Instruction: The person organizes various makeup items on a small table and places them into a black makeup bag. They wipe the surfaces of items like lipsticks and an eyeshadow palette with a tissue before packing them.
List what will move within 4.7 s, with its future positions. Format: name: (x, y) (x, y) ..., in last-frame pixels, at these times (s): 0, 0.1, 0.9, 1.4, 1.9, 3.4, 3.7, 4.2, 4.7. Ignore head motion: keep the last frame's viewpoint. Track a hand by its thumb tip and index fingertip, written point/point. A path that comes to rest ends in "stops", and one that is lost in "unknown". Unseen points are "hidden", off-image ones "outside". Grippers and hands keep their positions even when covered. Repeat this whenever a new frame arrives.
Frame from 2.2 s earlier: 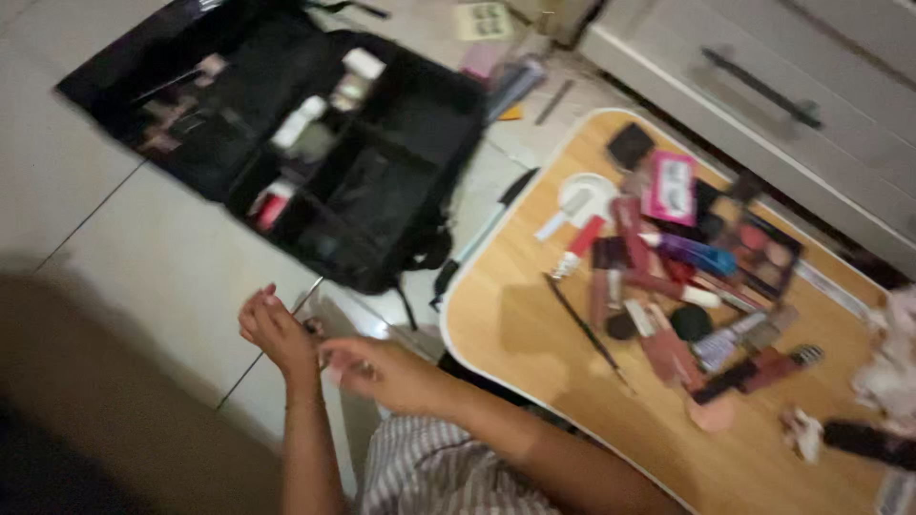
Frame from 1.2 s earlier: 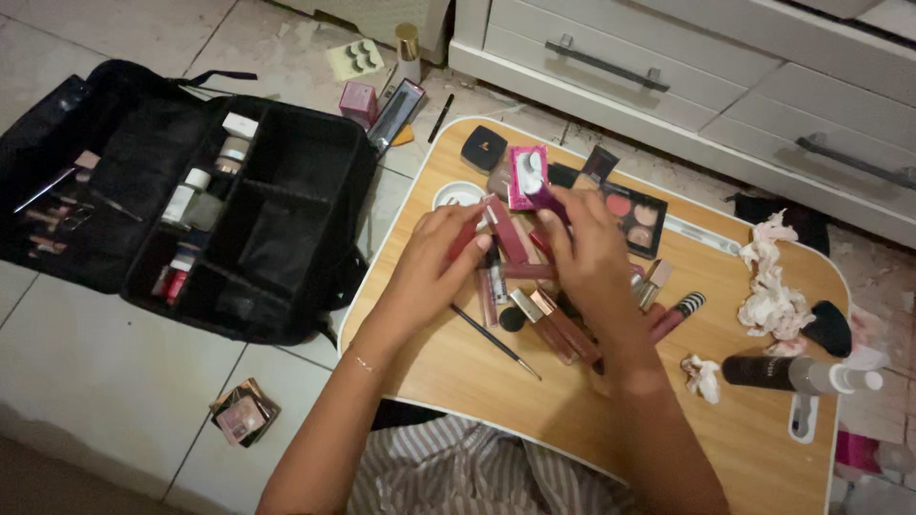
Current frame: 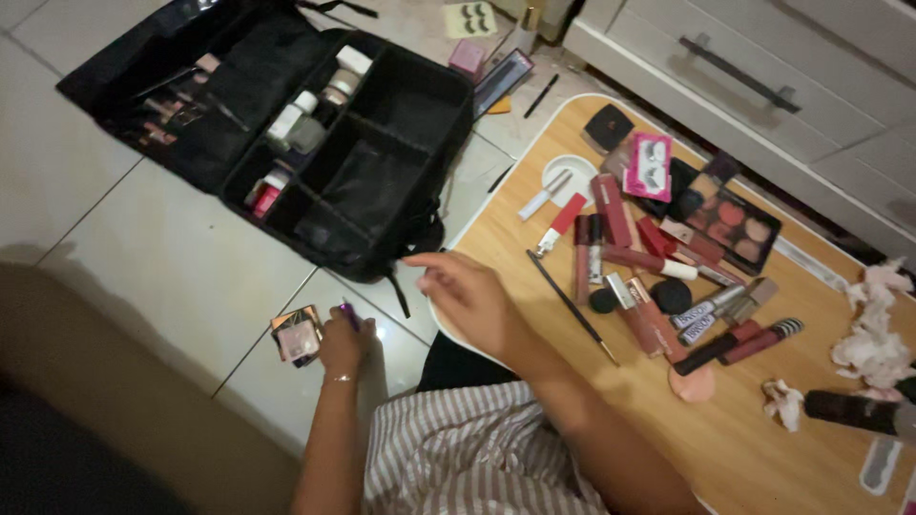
purple and blue tube: (351, 318) (360, 348) (348, 329) stops
thin black makeup brush: (571, 306) (571, 306) (663, 352) outside outside hidden hidden hidden hidden
rose lip gloss with white cap: (650, 263) (650, 263) (650, 263) (650, 263) (650, 263) (686, 266) (662, 250) (633, 211) (609, 200)
pair of lipsticks with rose-gold caps: (698, 250) (698, 250) (698, 250) (698, 250) (698, 250) hidden (709, 258) (715, 262) (719, 265)
left hand: (368, 320)/(342, 316) (365, 307)/(341, 311) (734, 325)/(756, 295) outside outside (669, 277)/(671, 257) (651, 255)/(643, 243) (636, 239)/(648, 237) (632, 226)/(634, 230)
right hand: (423, 283)/(412, 263) (492, 282)/(482, 260) (704, 390)/(700, 376) outside outside (710, 274)/(727, 227) (711, 281)/(732, 240) (719, 284)/(739, 254) (724, 291)/(734, 264)

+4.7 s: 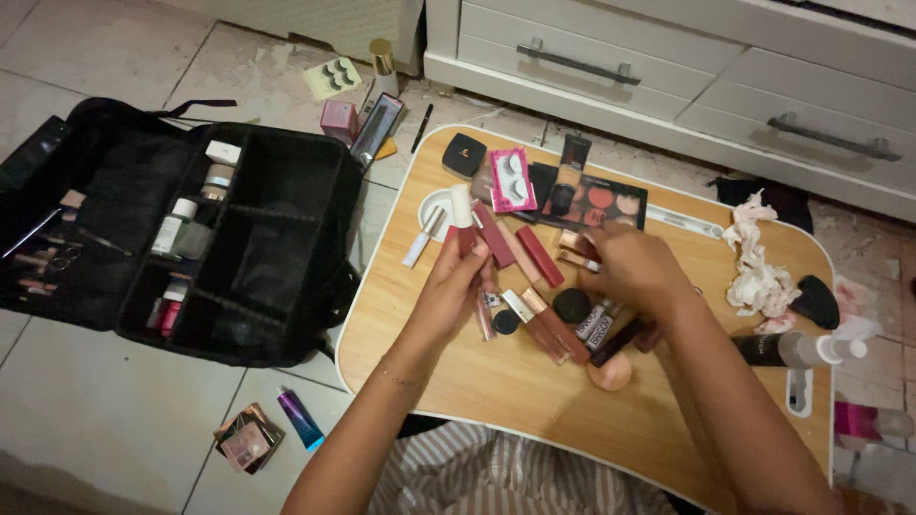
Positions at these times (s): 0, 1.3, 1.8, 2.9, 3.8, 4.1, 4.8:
rose lip gloss with white cap: (464, 226) (275, 396) (298, 392) hidden hidden hidden hidden
pair of lipsticks with rose-gold caps: (580, 252) (298, 398) (318, 393) (298, 391) (297, 410) stops
pink false eyelash box: (512, 179) (512, 179) (512, 179) (512, 179) (559, 202) (679, 322) (850, 460)
left hand: (480, 247)/(485, 249) (304, 407)/(289, 404) (315, 400)/(293, 411) (313, 396)/(269, 389) (355, 276)/(338, 261) (682, 346)/(686, 329) (867, 472)/(850, 468)
right hand: (587, 275)/(590, 247) (260, 382)/(251, 342) (280, 356)/(272, 325) (445, 233)/(443, 221) (569, 209)/(575, 177) (707, 330)/(731, 294) outside

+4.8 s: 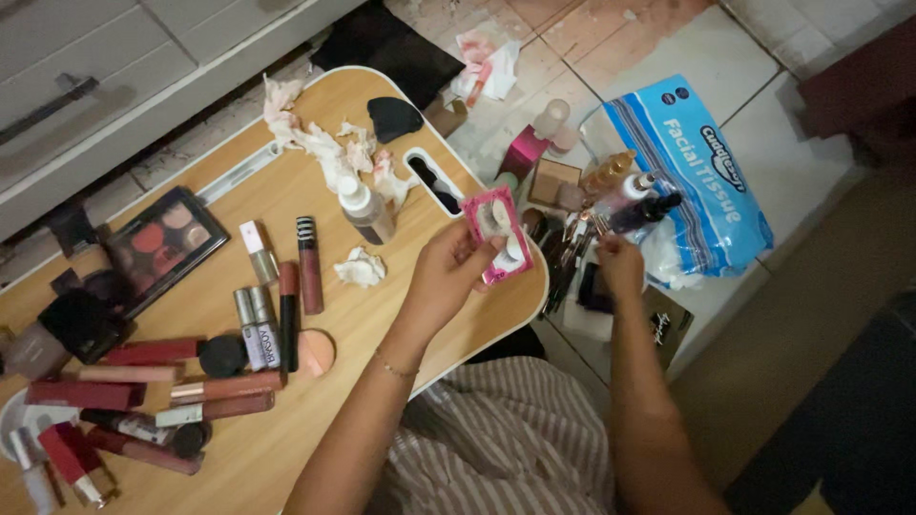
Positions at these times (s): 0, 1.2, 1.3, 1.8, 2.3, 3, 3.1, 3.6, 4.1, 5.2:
pink false eyelash box: (497, 235) (268, 364) (202, 411) outside outside outside stops
red lip gloss and slim white tube: (60, 463) (60, 463) (60, 463) (60, 463) (60, 463) (60, 463) (60, 463) (31, 447) outside outside
dusty pink lipstick box: (84, 393) (84, 393) (84, 393) (84, 393) (84, 393) (84, 393) (56, 387) (79, 357) outside hidden
left hand: (498, 241)/(497, 243) (280, 391)/(272, 324) (240, 430)/(231, 376) outside outside outside outside (54, 479)/outside outside outside
right hand: (595, 240)/(603, 231) (229, 346)/(202, 308) (147, 396)/(116, 370) outside outside outside outside outside outside outside

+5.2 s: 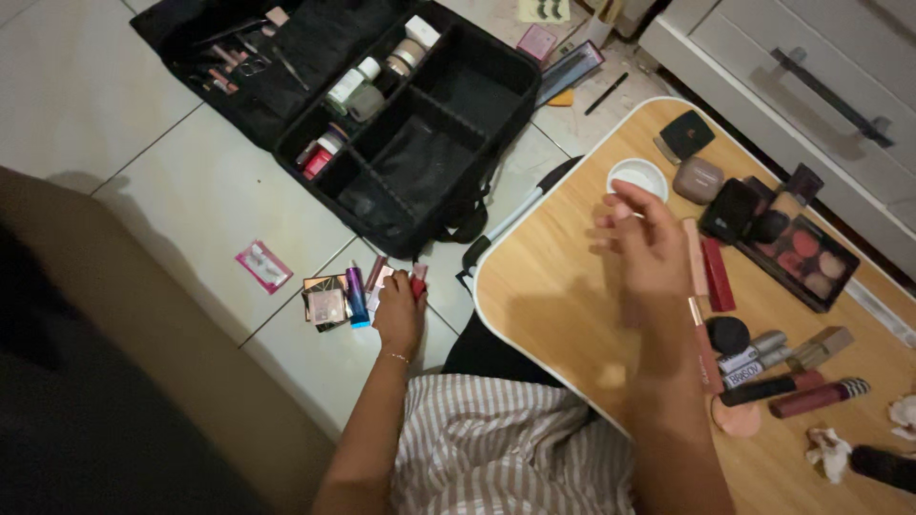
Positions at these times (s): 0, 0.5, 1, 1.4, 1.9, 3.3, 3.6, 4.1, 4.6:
pair of dark-capped lip glosses: (637, 263) (637, 263) (634, 228) (463, 211) (356, 270) hidden hidden hidden hidden
peach and red lipstick tubes: (707, 266) (707, 266) (707, 266) (707, 266) (707, 266) (802, 274) (859, 326) (859, 335) (857, 339)
pair of nude lip glosses with metallic caps: (704, 348) (704, 348) (704, 348) (704, 348) (704, 348) (704, 348) (697, 335) (695, 352) (692, 372)
left hand: (426, 296)/(405, 275) (433, 286)/(403, 257) (408, 235)/(405, 225) (484, 222)/(503, 201) (379, 276)/(359, 275) (673, 356)/(757, 330) (712, 391)/(783, 374) (699, 380)/(751, 374) (701, 388)/(746, 380)
right hand: (620, 208)/(615, 186) (652, 269)/(686, 243) (630, 238)/(659, 199) (474, 262)/(485, 193) (487, 260)/(495, 208) (824, 294)/(818, 266) (891, 343)/(869, 313) (896, 353)/(870, 320) (891, 355)/(875, 321)

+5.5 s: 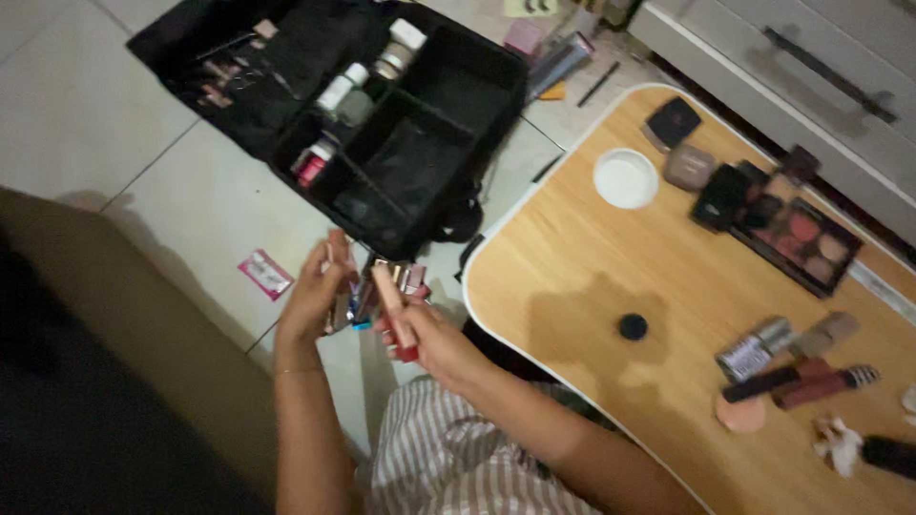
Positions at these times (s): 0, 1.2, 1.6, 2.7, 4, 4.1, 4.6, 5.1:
peach and red lipstick tubes: (395, 310) (395, 292) stops
pair of nude lip glosses with metallic caps: (338, 272) (363, 277) (379, 276) (379, 276) hidden hidden hidden hidden
pair of lilac tubes with silver caps: (754, 348) (754, 348) (754, 348) (798, 303) (482, 212) (411, 222) (341, 266) (359, 267)
beige tube with square shiny cap: (823, 335) (823, 335) (823, 335) (823, 335) (499, 203) (428, 210) hidden hidden
striped-cap lipstick and black tube: (803, 383) (803, 383) (803, 383) (816, 372) (617, 295) (563, 280) (412, 285) (405, 286)
left hand: (350, 263)/(351, 247) (369, 273)/(344, 253) (387, 259)/(364, 264) (821, 318)/(810, 302) (526, 202)/(531, 186) (444, 196)/(449, 190) (356, 262)/(343, 262) (359, 262)/(334, 246)
right hand: (401, 311)/(386, 309) (391, 300)/(406, 271) (404, 294)/(398, 287) (839, 365)/(914, 345) (607, 307)/(615, 293) (546, 304)/(554, 290) (390, 284)/(392, 279) (390, 286)/(390, 284)

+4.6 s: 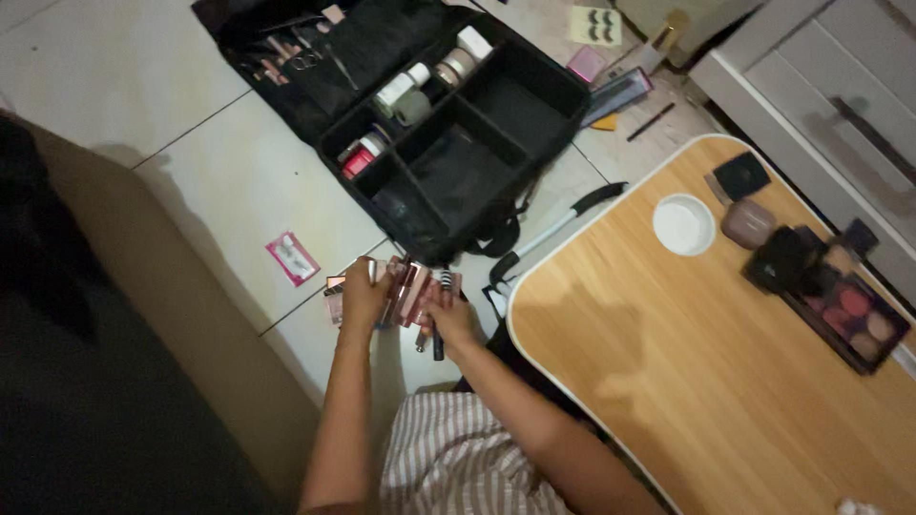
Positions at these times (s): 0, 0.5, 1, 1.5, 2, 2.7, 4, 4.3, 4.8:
pair of lilac tubes with silver caps: (374, 273) (390, 276) (390, 273) (391, 272) (392, 269) stops
striped-cap lipstick and black tube: (442, 303) (434, 304) (427, 304) (433, 305) (428, 292) (497, 292) (497, 292) (497, 292) hidden
taupe compact case: (747, 223) (747, 223) (747, 223) (747, 223) (747, 223) (747, 223) (758, 212) (683, 203) (543, 186)
black rectangular compact: (776, 259) (776, 259) (776, 259) (776, 259) (776, 259) (776, 259) (771, 243) (738, 257) (527, 189)
foundation tube with black cap: (840, 257) (840, 257) (840, 257) (840, 257) (840, 257) (857, 256) (801, 145) (735, 152) (686, 127)
black square compact: (739, 177) (739, 177) (739, 177) (739, 177) (739, 177) (739, 177) (739, 177) (738, 171) (670, 144)
left hand: (391, 273)/(377, 270) (393, 272)/(371, 253) (380, 286)/(372, 253) (385, 283)/(378, 252) (385, 247)/(373, 227) (818, 274)/(826, 225) (778, 248)/(806, 219) (757, 267)/(769, 252) (570, 207)/(547, 158)
right hand: (422, 300)/(424, 295) (419, 301)/(419, 299) (418, 307)/(421, 287) (422, 304)/(424, 290) (413, 308)/(425, 281) outside (810, 170)/(838, 163) (751, 190)/(780, 152) (669, 167)/(702, 118)

